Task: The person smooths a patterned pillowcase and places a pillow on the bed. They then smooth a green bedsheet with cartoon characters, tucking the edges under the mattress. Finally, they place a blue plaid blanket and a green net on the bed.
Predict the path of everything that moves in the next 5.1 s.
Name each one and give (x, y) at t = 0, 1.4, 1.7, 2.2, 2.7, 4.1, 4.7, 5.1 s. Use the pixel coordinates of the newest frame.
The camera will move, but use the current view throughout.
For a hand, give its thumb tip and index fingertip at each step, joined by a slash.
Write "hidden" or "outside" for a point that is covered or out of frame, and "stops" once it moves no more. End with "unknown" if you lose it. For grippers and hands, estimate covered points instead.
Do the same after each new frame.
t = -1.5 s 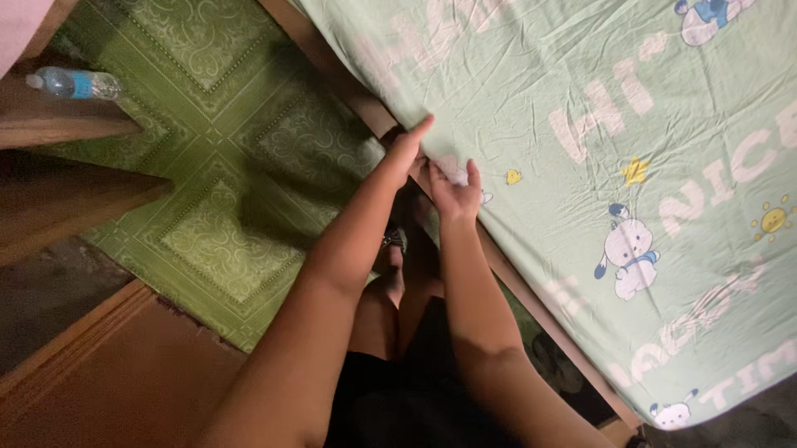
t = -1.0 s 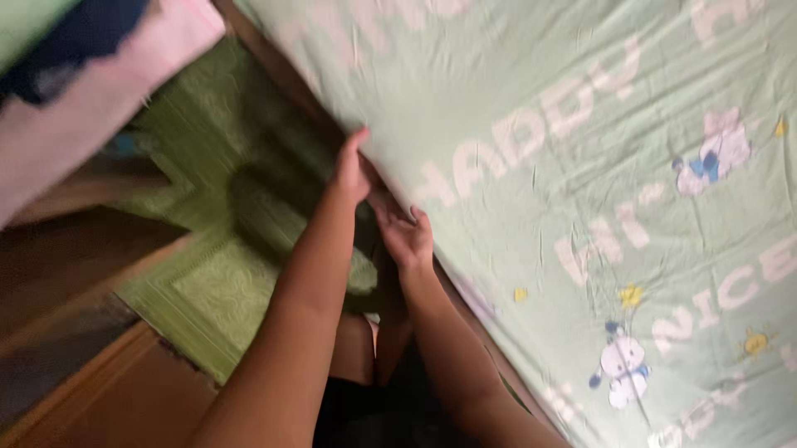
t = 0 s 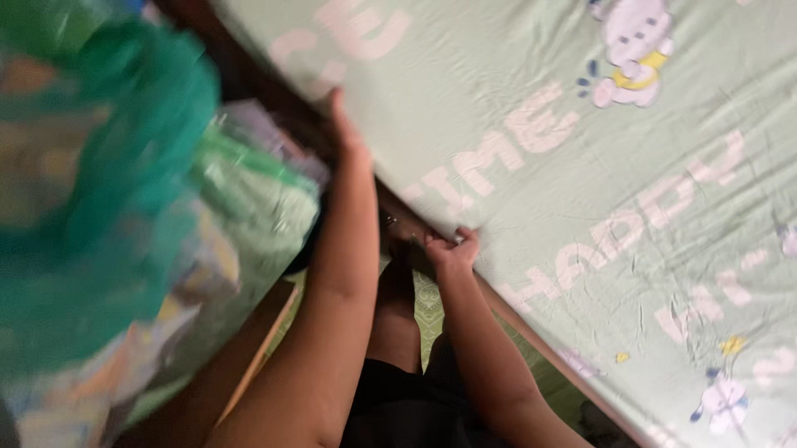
left hand: (339, 97)/(349, 101) (571, 206)/(584, 187) (513, 59)/(497, 17) (620, 134)/(651, 115) (702, 73)/(737, 33) outside (745, 125)/(754, 118) (656, 98)/(674, 70)
right hand: (462, 227)/(454, 220) (658, 243)/(665, 234) (604, 167)/(632, 146) (560, 171)/(584, 155) (544, 168)/(559, 156) (551, 134)/(576, 114) (563, 116)/(576, 101) (668, 152)/(700, 142)

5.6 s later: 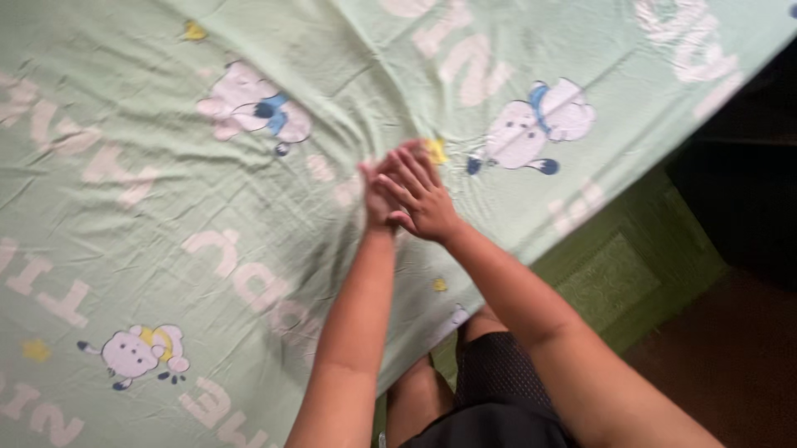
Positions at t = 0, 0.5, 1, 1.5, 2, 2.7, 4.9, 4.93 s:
left hand: (363, 168)/(380, 142) (411, 180)/(414, 149) (460, 198)/(442, 180) (478, 131)/(460, 111) (489, 74)/(462, 56) (409, 72)/(381, 58) unknown
right hand: (394, 208)/(384, 172) (498, 176)/(495, 144) (582, 123)/(608, 97) (501, 146)/(482, 117) (518, 99)/(499, 70) (458, 55)/(447, 18) (474, 110)/(455, 85) (474, 111)/(455, 86)

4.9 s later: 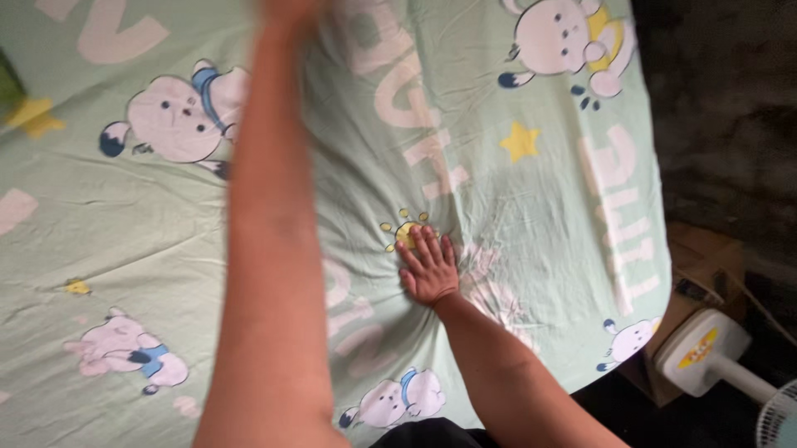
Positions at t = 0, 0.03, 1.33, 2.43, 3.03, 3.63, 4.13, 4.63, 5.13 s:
right hand: (402, 274)/(398, 246) (402, 274)/(398, 247) (482, 221)/(523, 201) outside outside outside outside outside outside

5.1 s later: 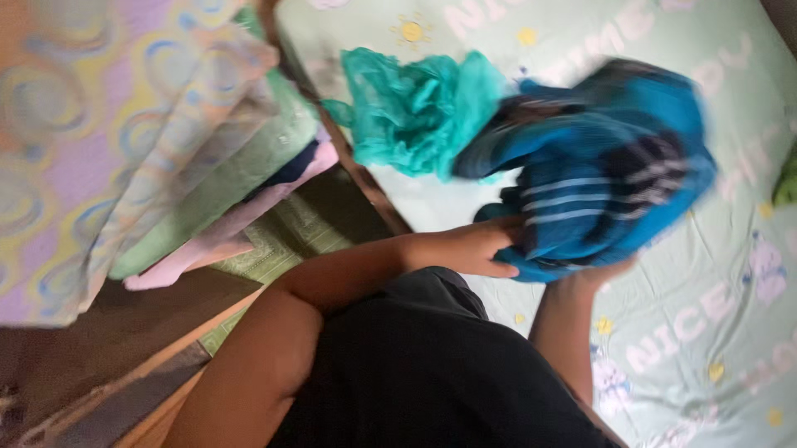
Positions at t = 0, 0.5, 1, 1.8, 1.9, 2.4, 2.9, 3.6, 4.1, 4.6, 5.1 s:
green mesh net: (417, 112) (417, 112) (447, 143) (416, 53) (412, 58) (408, 50) (408, 66) (433, 41) stops
blue plaid blanket: (598, 168) (588, 213) (628, 247) stops
swirl-patterned pillow: (81, 137) (81, 137) (81, 137) (81, 137) (81, 137) (81, 137) (81, 137) (81, 137) (81, 137) (216, 146) (334, 99)
left hand: (514, 272)/(542, 237) (465, 185)/(451, 146) (439, 161)/(408, 154) (396, 127)/(377, 109) (395, 127)/(375, 108) (412, 125)/(398, 111) (363, 157)/(349, 166) (406, 138)/(393, 113) (184, 211)/(134, 203) (152, 247)/(129, 241) (300, 216)/(267, 186)
right hand: (649, 221)/(633, 176) (551, 208)/(569, 220) (460, 139)/(463, 142) (502, 72)/(510, 83) (484, 84)/(464, 90) (438, 92)/(429, 90) (449, 108)/(461, 109) (443, 138)/(452, 116) (329, 116)/(330, 77) (265, 94)/(294, 68) (542, 6)/outside

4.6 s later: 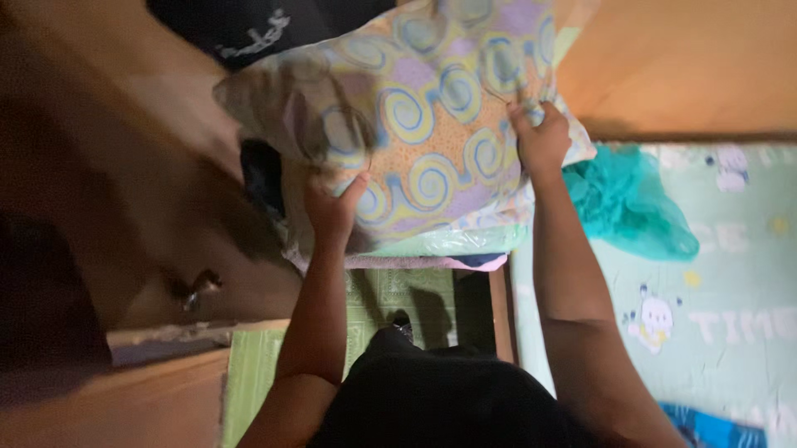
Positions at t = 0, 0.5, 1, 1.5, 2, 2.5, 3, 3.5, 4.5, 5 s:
swirl-patterned pillow: (405, 118) (577, 126) (683, 164) (580, 150) (590, 121) (590, 133) (601, 101) (601, 135) (607, 128) (586, 127)
left hand: (366, 169)/(345, 155) (531, 206)/(521, 168) (563, 233)/(565, 206) (499, 183)/(472, 185) (481, 175)/(482, 169) (480, 159)/(480, 159) (534, 160)/(521, 117) (516, 124)/(514, 136) (497, 170)/(473, 155) (491, 186)/(452, 173)
right hand: (517, 98)/(542, 91) outside (769, 232)/(760, 212) (628, 180)/(624, 194) (648, 161)/(632, 146) (633, 181)/(621, 172) (595, 134)/(619, 126) (649, 119)/(626, 132) (638, 135)/(617, 115) (622, 133)/(602, 117)

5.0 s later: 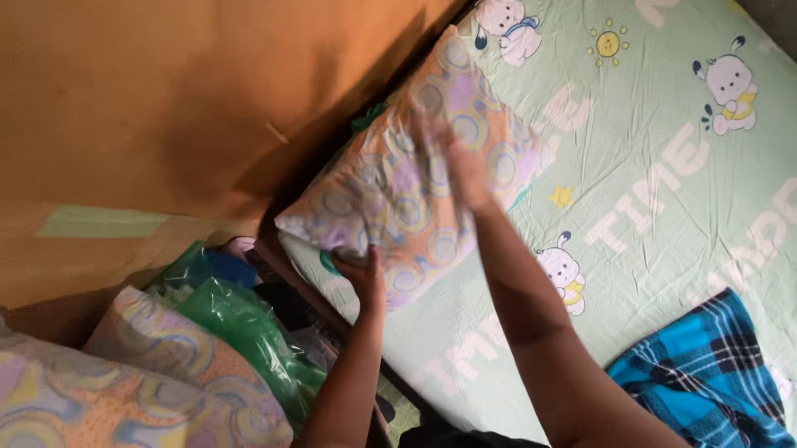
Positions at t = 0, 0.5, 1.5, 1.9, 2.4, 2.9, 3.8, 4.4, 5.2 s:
swirl-patterned pillow: (411, 174) (401, 189) (443, 253) stops
swirl-patterned pillow: (100, 404) (100, 404) (208, 316) (223, 311) (299, 360) (532, 270) (704, 405) outside (724, 67)
left hand: (373, 252)/(333, 253) (348, 243)/(332, 245) (230, 372)/(164, 353) (141, 400)/(137, 379) (221, 418)/(224, 376) (472, 336)/(455, 311) (661, 366)/(630, 327) (758, 114)/(731, 82) (641, 148)/(647, 118)
right hand: (457, 156)/(435, 140) (504, 207)/(481, 192) (267, 303)/(248, 265) (331, 213)/(381, 193) (496, 286)/(499, 260) (664, 249)/(676, 236) outside/(766, 444) (796, 192)/outside (592, 193)/(642, 172)

